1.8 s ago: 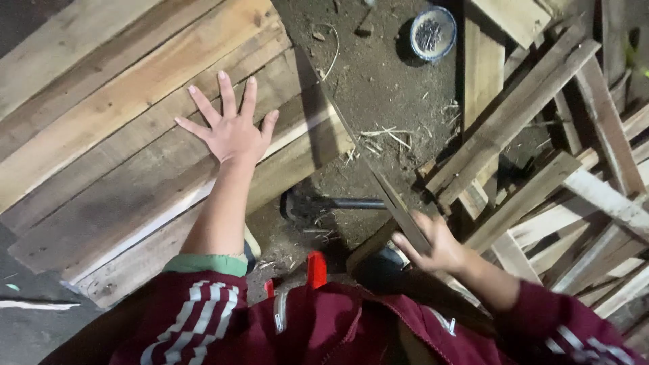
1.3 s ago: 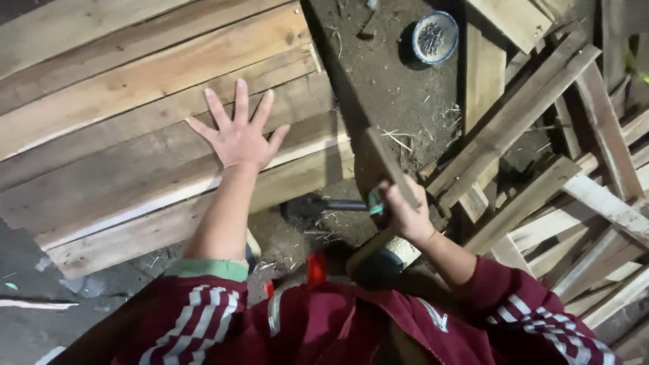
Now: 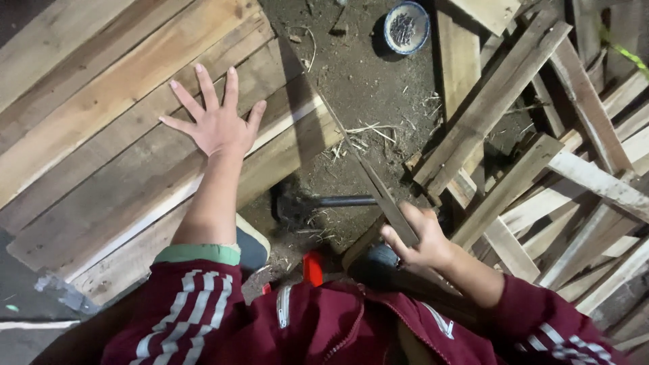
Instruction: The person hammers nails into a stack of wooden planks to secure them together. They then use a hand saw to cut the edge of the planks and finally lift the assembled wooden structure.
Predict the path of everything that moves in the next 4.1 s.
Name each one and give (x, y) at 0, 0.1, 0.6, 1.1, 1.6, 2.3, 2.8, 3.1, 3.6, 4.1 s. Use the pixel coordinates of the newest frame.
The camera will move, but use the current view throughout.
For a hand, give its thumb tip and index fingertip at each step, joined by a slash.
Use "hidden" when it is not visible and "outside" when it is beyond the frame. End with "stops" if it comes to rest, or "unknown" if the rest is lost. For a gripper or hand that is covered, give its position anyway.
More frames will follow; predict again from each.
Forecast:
hand saw with wooden handle: (353, 154) (337, 121) (329, 110) (338, 119) (366, 142) (338, 122) (367, 98) (365, 110) (359, 124) (361, 126)
assembled wooden plank panel: (147, 130) (146, 128) (146, 118) (151, 125) (156, 123) (147, 122) (148, 110) (151, 120) stops
left hand: (266, 100)/(230, 67) (267, 100)/(231, 67) (261, 101)/(235, 69) (267, 98)/(232, 66) (254, 90)/(221, 63) (238, 86)/(218, 62) (240, 87)/(216, 59) (240, 79)/(201, 54) (245, 76)/(203, 52) (246, 75)/(204, 51)
right hand: (381, 227)/(385, 219) (361, 195)/(361, 189) (353, 180)/(359, 176) (369, 184)/(367, 186) (402, 205)/(399, 204) (390, 216)/(391, 193) (404, 189)/(408, 165) (415, 191)/(408, 175) (413, 205)/(406, 193) (415, 207)/(412, 197)

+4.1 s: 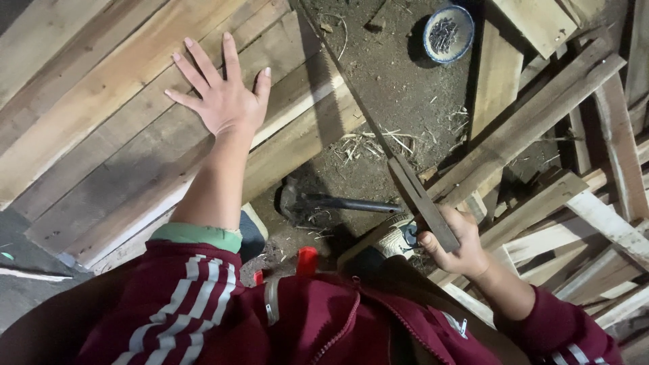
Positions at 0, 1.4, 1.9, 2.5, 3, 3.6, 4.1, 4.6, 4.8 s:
hand saw with wooden handle: (380, 140) (384, 152) (374, 138) (358, 102) (350, 103) (383, 134) (377, 135) (372, 150) (378, 119)
assembled wooden plank panel: (158, 103) (169, 86) (176, 84) (174, 84) (167, 86) (170, 86) (160, 83) (161, 92) (164, 82)
right hand: (422, 235)/(420, 222) (420, 242)/(420, 215) (416, 224)/(412, 210) (390, 184)/(391, 168) (381, 185)/(382, 165) (416, 228)/(414, 216) (419, 216)/(413, 213) (406, 239)/(396, 222) (431, 225)/(420, 219)

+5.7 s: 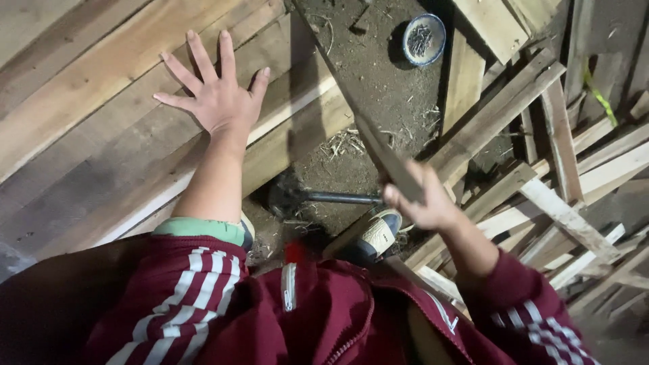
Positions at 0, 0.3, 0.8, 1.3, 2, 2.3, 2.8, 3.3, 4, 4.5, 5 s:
hand saw with wooden handle: (351, 105) (354, 102) (354, 109) (353, 109) (360, 121) (367, 137) (367, 134) (359, 129) (351, 113) (355, 121) (365, 134)
assembled wooden plank panel: (144, 99) (149, 101) (148, 102) (158, 101) (158, 104) (158, 104) (158, 101) (163, 103) (160, 102) (160, 105) (165, 104)
right hand: (388, 196)/(386, 196) (393, 186)/(389, 183) (395, 202)/(390, 196) (389, 193)/(388, 192) (392, 196)/(387, 193) (403, 223)/(396, 212) (399, 219)/(393, 213) (393, 214)/(384, 197) (378, 193)/(372, 188) (385, 203)/(375, 193) (396, 221)/(393, 213)

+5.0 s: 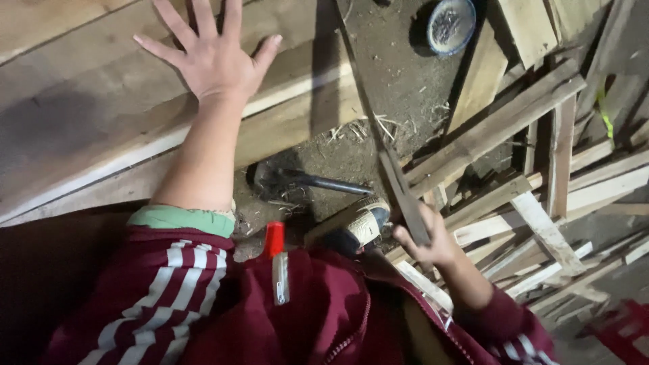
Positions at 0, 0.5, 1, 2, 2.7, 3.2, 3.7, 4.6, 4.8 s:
hand saw with wooden handle: (373, 126) (380, 132) (383, 128) (388, 117) (385, 117) (355, 118) (407, 111) (372, 99) (376, 132)
left hand: (279, 39)/outside (281, 37)/outside (276, 23)/outside (274, 25)/outside (275, 29)/outside (275, 25)/outside (273, 25)/outside (293, 45)/outside (288, 45)/outside
right hand: (393, 224)/(391, 214) (399, 232)/(400, 225) (409, 228)/(406, 215) (416, 225)/(408, 215) (428, 239)/(408, 194) (374, 221)/(377, 216) (426, 230)/(418, 194) (389, 189)/(385, 178) (403, 230)/(402, 211)

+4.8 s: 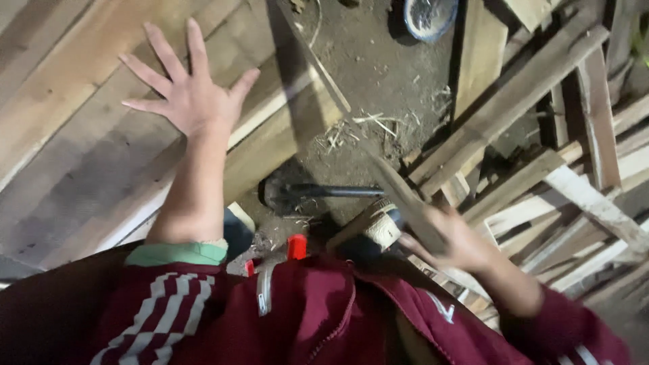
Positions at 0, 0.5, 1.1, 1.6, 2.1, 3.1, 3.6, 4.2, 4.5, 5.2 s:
hand saw with wooden handle: (361, 140) (346, 111) (379, 145) (358, 141) (355, 165) (401, 202) (367, 159) (338, 163) (336, 140) (366, 175)
assembled wooden plank panel: (134, 105) (129, 93) (134, 83) (133, 89) (126, 96) (120, 85) (106, 98) (107, 98) (106, 92) (113, 99)
right hand: (402, 237)/(400, 217) (385, 196)/(386, 189) (414, 231)/(413, 215) (397, 248)/(395, 233) (389, 262)/(390, 251) (457, 349)/(451, 325) (403, 280)/(403, 263) (367, 284)/(376, 276) (372, 266)/(378, 251) (411, 286)/(399, 257)

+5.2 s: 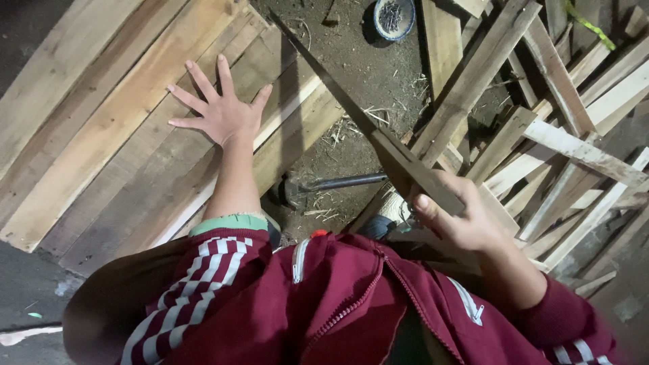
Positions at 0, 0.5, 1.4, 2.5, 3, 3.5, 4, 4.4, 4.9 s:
hand saw with wooden handle: (369, 130) (350, 110) (359, 145) (376, 146) (358, 138) (399, 133) (390, 134) (392, 146) (392, 149)
assembled wooden plank panel: (162, 120) (164, 117) (166, 121) (167, 116) (168, 118) (166, 123) (165, 114) (172, 109) (181, 107)
left hand: (271, 87)/(218, 55) (275, 88)/(221, 55) (274, 90)/(220, 55) (273, 88)/(219, 56) (274, 84)/(219, 54) (269, 84)/(221, 57) (253, 78)/(209, 56) stops
right hand: (422, 203)/(408, 193) (391, 194)/(391, 195) (403, 233)/(400, 228) (421, 224)/(419, 222) (393, 230)/(408, 233) (494, 182)/(472, 189) (416, 242)/(420, 194) (421, 263)/(422, 200) (411, 247)/(416, 208)

